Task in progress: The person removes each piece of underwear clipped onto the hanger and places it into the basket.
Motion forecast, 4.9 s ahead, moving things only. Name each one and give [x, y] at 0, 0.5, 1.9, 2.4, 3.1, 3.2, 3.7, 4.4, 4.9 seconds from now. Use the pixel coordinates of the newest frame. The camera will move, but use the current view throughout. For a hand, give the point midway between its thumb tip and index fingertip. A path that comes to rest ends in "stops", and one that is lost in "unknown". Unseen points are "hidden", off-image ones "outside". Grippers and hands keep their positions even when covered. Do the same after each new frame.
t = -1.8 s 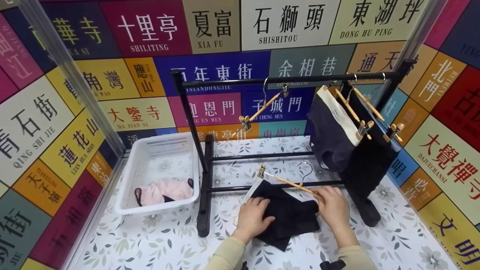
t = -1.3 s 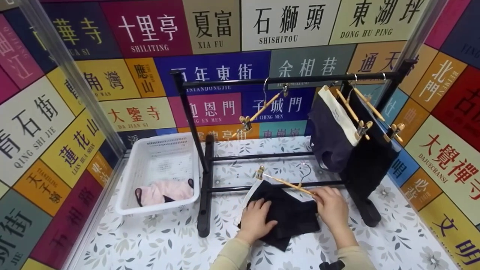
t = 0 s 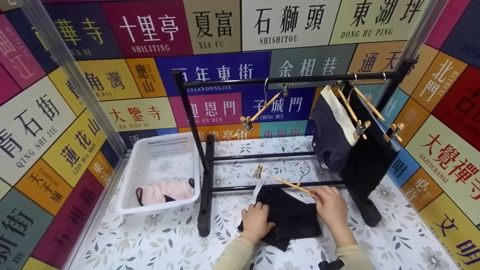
black underwear: [287, 216] [287, 217] [282, 211] [276, 208] [264, 201] [262, 198] [249, 186] [228, 175] [207, 172]
wooden clip hanger: [294, 186] [294, 185] [298, 175] [300, 169] [303, 164] [303, 164] [305, 162] [310, 158] [311, 158]
left hand: [275, 213] [274, 213] [267, 201] [260, 194] [250, 185] [248, 182] [236, 171] [213, 161] [191, 160]
right hand: [315, 188] [315, 187] [317, 176] [319, 169] [321, 166] [322, 165] [324, 163] [330, 160] [331, 160]

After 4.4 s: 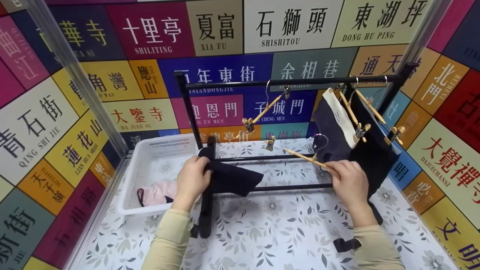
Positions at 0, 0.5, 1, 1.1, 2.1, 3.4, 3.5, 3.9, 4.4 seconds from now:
black underwear: [229, 177] [209, 173] [187, 175] [184, 174] [165, 182] [166, 190] stops
wooden clip hanger: [311, 160] [312, 160] [312, 161] [312, 161] [317, 153] [321, 140] [323, 139] [329, 137] [334, 136]
left hand: [215, 163] [192, 161] [171, 164] [167, 164] [149, 169] [182, 177] [185, 177] [195, 180] [206, 183]
right hand: [331, 162] [333, 163] [331, 163] [331, 163] [337, 154] [342, 142] [344, 141] [350, 139] [355, 138]

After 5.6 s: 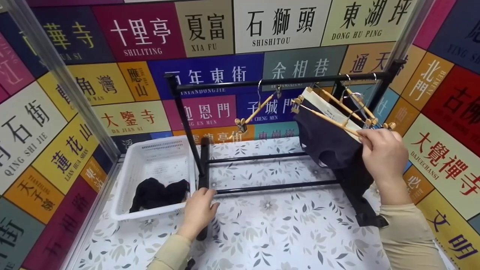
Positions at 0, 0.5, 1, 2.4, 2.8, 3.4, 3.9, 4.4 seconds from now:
wooden clip hanger: [341, 126] [335, 118] [330, 112] [326, 103] [319, 109] [319, 109] [321, 113] [321, 113]
left hand: [222, 193] [230, 197] [237, 199] [256, 210] [258, 211] [262, 206] [264, 200] [268, 194]
right hand: [364, 129] [357, 120] [352, 112] [343, 105] [335, 108] [332, 111] [342, 107] [355, 107]

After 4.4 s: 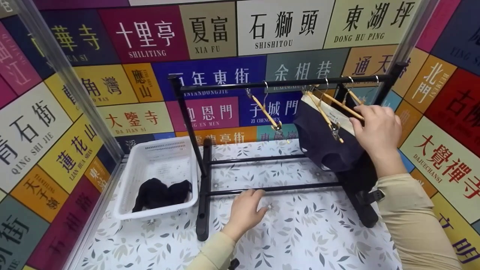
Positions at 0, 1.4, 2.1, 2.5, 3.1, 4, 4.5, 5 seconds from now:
navy underwear with cream waistband: [330, 138] [334, 138] [341, 136] [344, 138] [342, 150] [319, 172] [310, 180] [302, 188]
wooden clip hanger: [346, 108] [346, 107] [354, 102] [358, 105] [354, 120] [326, 148] [314, 158] [301, 168]
left hand: [270, 196] [277, 192] [283, 185] [286, 179] [282, 170] [276, 157] [271, 153] [265, 154]
right hand: [357, 110] [368, 113] [379, 108] [387, 113] [384, 128] [355, 155] [344, 163] [334, 169]

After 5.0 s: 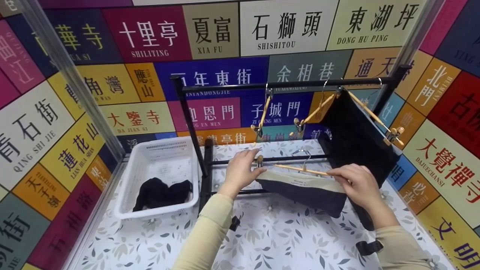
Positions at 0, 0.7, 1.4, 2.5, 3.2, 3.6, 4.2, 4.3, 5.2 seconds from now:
navy underwear with cream waistband: [304, 191] [300, 194] [295, 194] [281, 195] [275, 200] [272, 203] [269, 205] stops
wooden clip hanger: [303, 170] [298, 175] [294, 175] [280, 177] [274, 182] [271, 185] [268, 188] stops
left hand: [267, 155] [262, 165] [257, 167] [243, 172] [239, 178] [237, 180] [235, 183] stops
right hand: [335, 171] [331, 173] [327, 170] [312, 172] [304, 177] [302, 180] [299, 183] stops

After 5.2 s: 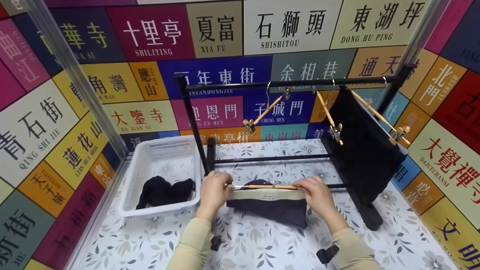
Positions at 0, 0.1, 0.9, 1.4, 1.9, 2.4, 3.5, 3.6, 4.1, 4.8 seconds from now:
left hand: [236, 180] [236, 180] [236, 180] [236, 178] [241, 176] [249, 178] [251, 183] [251, 184] [249, 185] [249, 187]

